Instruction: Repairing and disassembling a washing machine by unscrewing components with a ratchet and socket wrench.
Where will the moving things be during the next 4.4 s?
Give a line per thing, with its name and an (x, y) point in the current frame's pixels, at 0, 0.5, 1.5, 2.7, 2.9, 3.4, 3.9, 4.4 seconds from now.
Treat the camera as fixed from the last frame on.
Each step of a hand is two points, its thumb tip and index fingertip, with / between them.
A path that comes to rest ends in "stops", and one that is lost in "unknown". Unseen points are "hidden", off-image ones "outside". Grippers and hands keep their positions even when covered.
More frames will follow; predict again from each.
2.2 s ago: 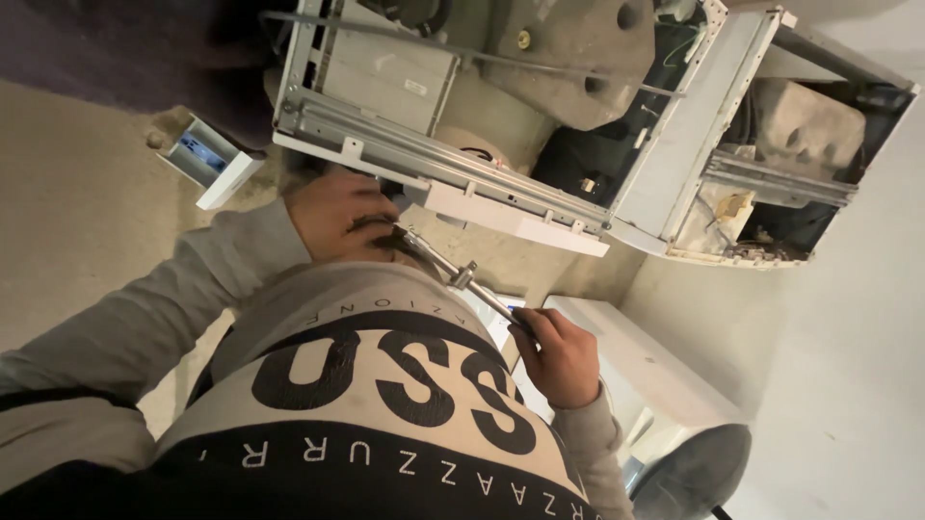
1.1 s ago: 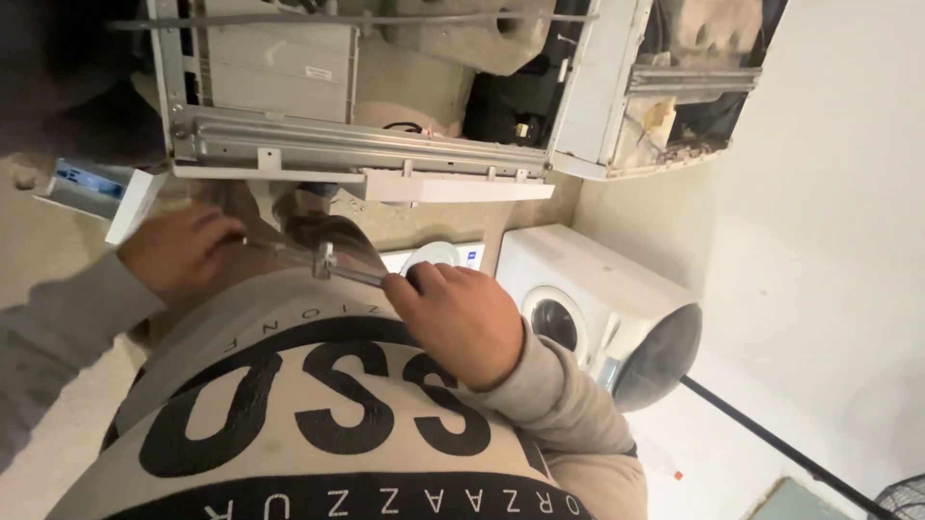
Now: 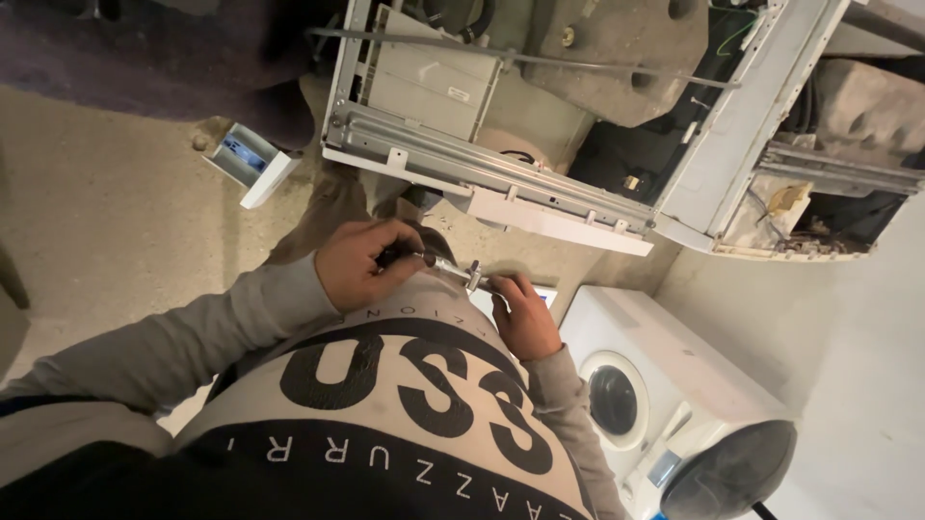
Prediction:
chrome T-handle socket wrench with bit: (473, 277) (487, 282) (457, 285) (495, 275) (515, 275) (575, 279) (608, 309) (593, 294)
small silver screw: hidden hidden hidden hidden hidden (514, 277) (537, 299) (523, 292)
left hand: (419, 269)/(419, 249) (407, 219)/(415, 219) (469, 269)/(478, 261) (475, 255)/(488, 261) (480, 258)/(485, 262) (517, 248)/(531, 262) (543, 268)/(556, 286) (535, 265)/(543, 268)
right hand: (495, 302)/(491, 280) (516, 316)/(516, 303) (471, 284)/(470, 267) (491, 294)/(496, 283) (499, 294)/(501, 287) (536, 296)/(539, 294) (556, 322)/(570, 313) (563, 324)/(560, 307)

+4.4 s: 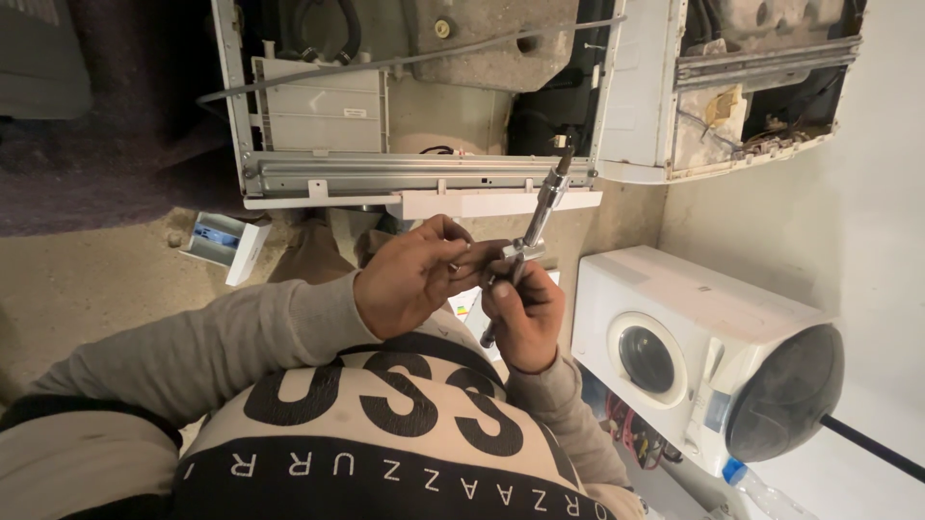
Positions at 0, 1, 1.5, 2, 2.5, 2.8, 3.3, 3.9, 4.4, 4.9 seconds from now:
chrome T-handle socket wrench with bit: (523, 250) (545, 281) (497, 289) (523, 261) (537, 272) (523, 279) (529, 267) (543, 287) (518, 304) (520, 303)
small silver screw: (452, 267) hidden hidden (461, 283) (469, 287) (469, 290) hidden hidden hidden hidden
left hand: (456, 238)/(465, 239) (444, 275)/(453, 271) (406, 281)/(405, 247) (452, 296)/(447, 245) (459, 301)/(472, 269) (461, 301)/(468, 256) (473, 312)/(456, 242) (395, 278)/(404, 252) (303, 258)/(302, 250) (269, 228)/(263, 214)
right hand: (502, 287)/(497, 272) (528, 317)/(525, 309) (492, 334)/(487, 326) (488, 290)/(491, 272) (491, 297)/(499, 275) (488, 298)/(495, 279) (489, 300)/(493, 282) (506, 325)/(513, 313) (497, 340)/(496, 331) (496, 341)/(493, 333)

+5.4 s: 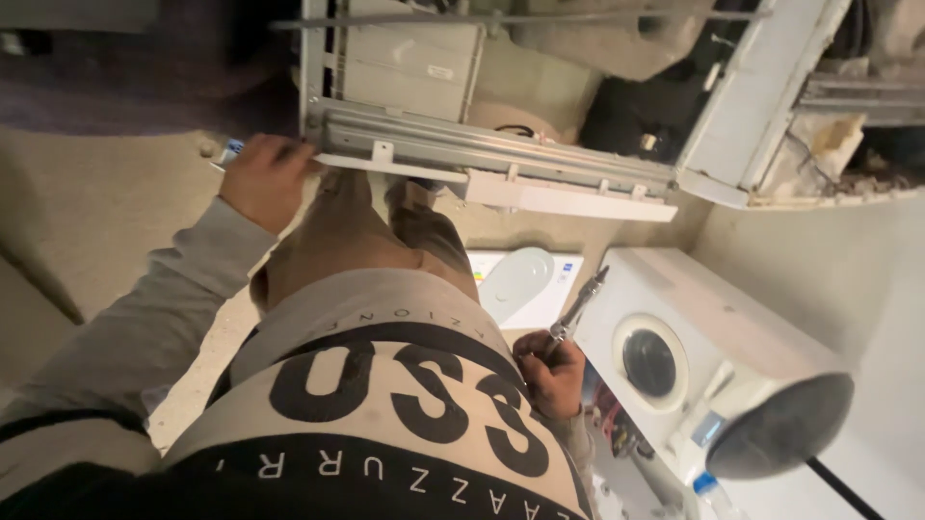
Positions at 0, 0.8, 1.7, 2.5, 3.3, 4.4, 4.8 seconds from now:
left hand: (312, 168)/(315, 151) (317, 171)/(305, 159) (454, 215)/(456, 199) (566, 233)/(571, 218) (563, 239)/(573, 233) (568, 210)/(583, 206) (571, 211)/(585, 203)
right hand: (529, 362)/(529, 353) (530, 371)/(537, 368) (550, 351)/(553, 340) (560, 347)/(564, 336) (558, 347)/(560, 334) stops

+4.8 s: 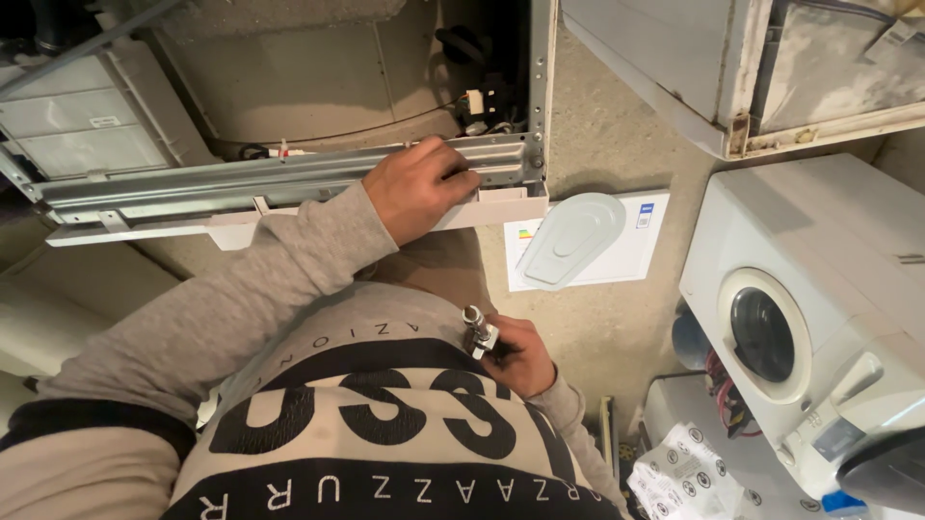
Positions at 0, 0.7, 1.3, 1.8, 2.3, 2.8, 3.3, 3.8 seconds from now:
chrome T-handle socket wrench with bit: (484, 337) (518, 320) (560, 250) (564, 251) (577, 263) (545, 280) (491, 310) (467, 333)
left hand: (456, 192)/(472, 178) (464, 203)/(464, 179) (453, 281)/(472, 266) (473, 285)/(482, 266) (480, 196)/(488, 179) (470, 198)/(479, 179) (442, 172)/(448, 154) (431, 153)/(436, 140)
right hand: (482, 356)/(474, 342) (490, 351)/(494, 340) (496, 280)/(510, 269) (502, 273)/(512, 269) (515, 269)/(526, 267) (513, 291)/(514, 287) (465, 318)/(465, 320) (438, 339)/(438, 340)

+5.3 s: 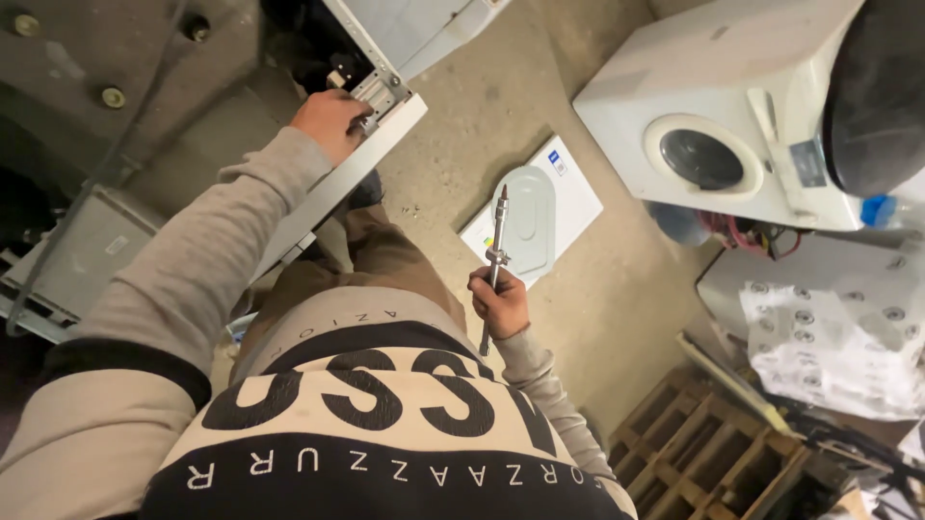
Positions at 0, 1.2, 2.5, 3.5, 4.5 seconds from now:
chrome T-handle socket wrench with bit: (497, 257) (495, 219) (491, 200) (416, 109) (380, 87)
left hand: (359, 131)/(367, 114) (374, 120)/(379, 113) (434, 265)/(448, 248) (380, 110)/(385, 95) (364, 108)/(377, 92)
right hand: (476, 281)/(474, 279) (487, 257)/(478, 249) (460, 257)/(483, 244) (486, 119)/(456, 108) (381, 52)/(390, 24)

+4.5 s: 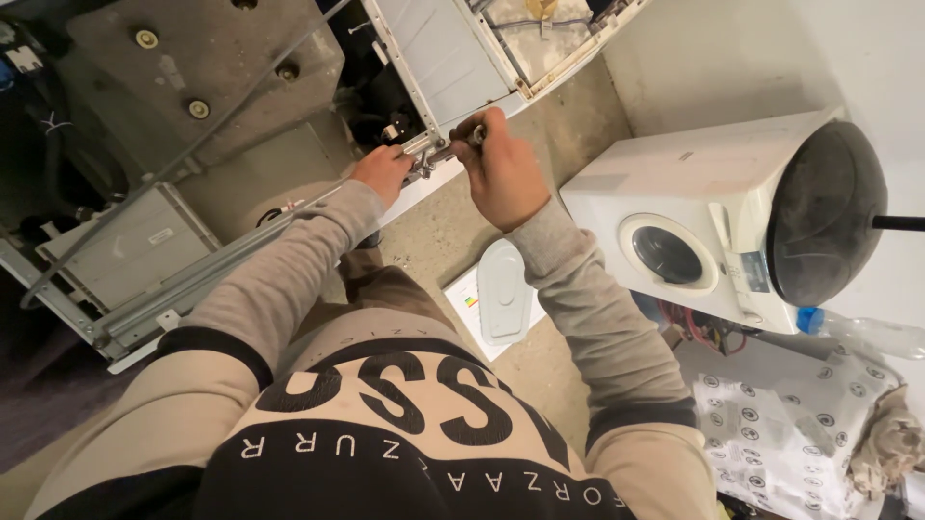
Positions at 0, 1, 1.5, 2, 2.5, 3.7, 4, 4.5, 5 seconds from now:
chrome T-handle socket wrench with bit: (428, 163) (431, 162) (438, 154) (446, 150) (451, 142) (435, 133) (455, 140) (466, 135) (472, 124)
left hand: (397, 174)/(411, 163) (410, 172)/(412, 161) (417, 167)/(416, 160) (430, 161)/(427, 155) (430, 157)/(430, 153) (395, 194)/(392, 184) (352, 287)/(354, 282) (335, 289)/(344, 290) (330, 301)/(340, 293)
right hand: (457, 146)/(470, 128) (443, 157)/(477, 153) (464, 137)/(466, 121) (478, 141)/(492, 142) (484, 120)/(503, 125) (478, 133)/(483, 118) (499, 119)/(527, 132) (519, 118)/(542, 130) (529, 106)/(541, 121)

